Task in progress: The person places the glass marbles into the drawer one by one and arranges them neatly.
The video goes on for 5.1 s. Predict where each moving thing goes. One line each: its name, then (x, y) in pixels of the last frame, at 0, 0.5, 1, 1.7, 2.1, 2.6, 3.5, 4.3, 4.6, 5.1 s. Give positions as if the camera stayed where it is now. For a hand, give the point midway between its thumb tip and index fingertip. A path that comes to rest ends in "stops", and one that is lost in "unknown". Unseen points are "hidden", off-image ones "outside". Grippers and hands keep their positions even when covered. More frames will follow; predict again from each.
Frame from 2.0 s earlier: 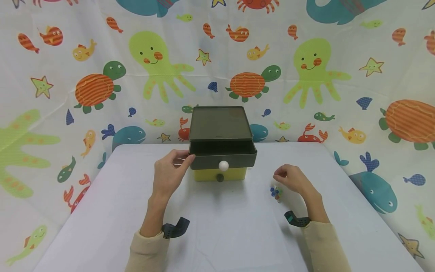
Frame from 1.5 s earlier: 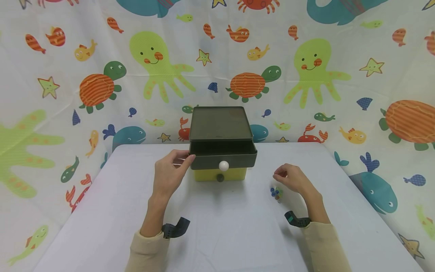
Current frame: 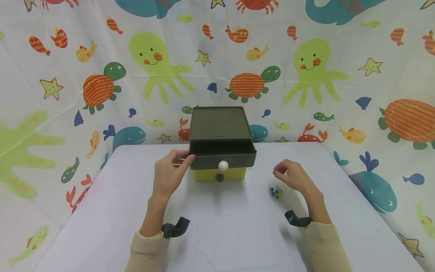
dark glass marble: (274, 172) (273, 170) (272, 168) (271, 165) (269, 163) (267, 159) (260, 155) (252, 151) hidden hidden
right hand: (271, 172) (270, 171) (269, 170) (267, 167) (266, 165) (264, 162) (257, 157) (248, 152) stops

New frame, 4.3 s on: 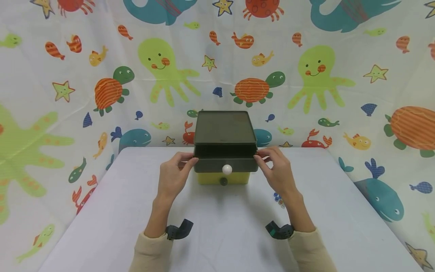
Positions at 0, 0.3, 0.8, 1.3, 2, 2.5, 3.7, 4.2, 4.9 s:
right hand: (252, 156) (251, 155) (251, 155) (251, 155) (251, 156) (251, 155) (259, 156) (263, 159) (267, 164)

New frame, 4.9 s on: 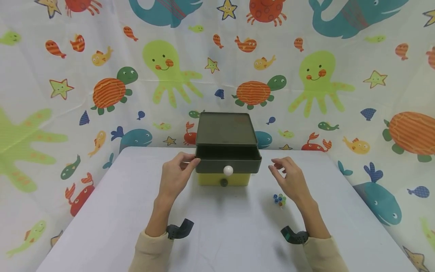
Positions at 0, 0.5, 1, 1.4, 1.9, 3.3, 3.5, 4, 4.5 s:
right hand: (268, 166) (270, 170) (272, 176) (273, 179) (273, 185) (271, 193) stops

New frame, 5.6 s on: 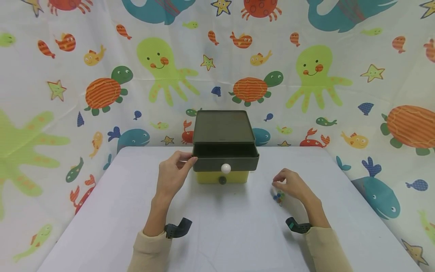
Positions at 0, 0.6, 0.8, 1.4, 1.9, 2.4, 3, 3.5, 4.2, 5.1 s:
blue glass marble: (273, 184) (274, 178) (274, 175) (274, 171) (274, 166) (273, 162) (270, 159) (263, 154) (255, 153) hidden
right hand: (269, 184) (271, 178) (271, 176) (271, 172) (272, 167) (269, 163) (266, 161) (259, 155) (250, 154) (249, 155)

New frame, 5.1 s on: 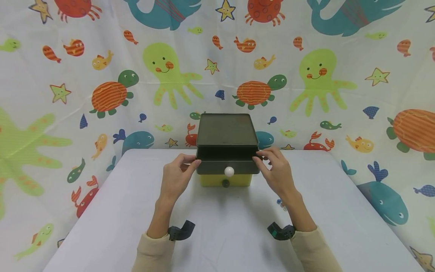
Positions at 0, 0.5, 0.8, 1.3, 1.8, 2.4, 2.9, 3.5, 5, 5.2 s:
right hand: (252, 157) (255, 159) (257, 161) (260, 162) (264, 163) (266, 163) (270, 163) (272, 165) (277, 171) (277, 173)

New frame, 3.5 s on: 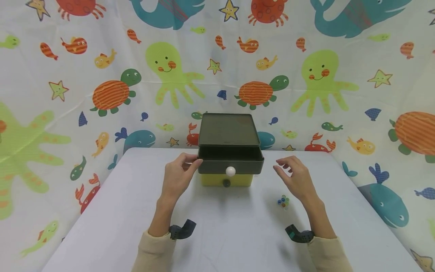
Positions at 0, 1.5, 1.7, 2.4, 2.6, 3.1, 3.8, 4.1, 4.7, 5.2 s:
right hand: (273, 166) (278, 172) (279, 174) (279, 182) (280, 184) (280, 189) (280, 194) stops

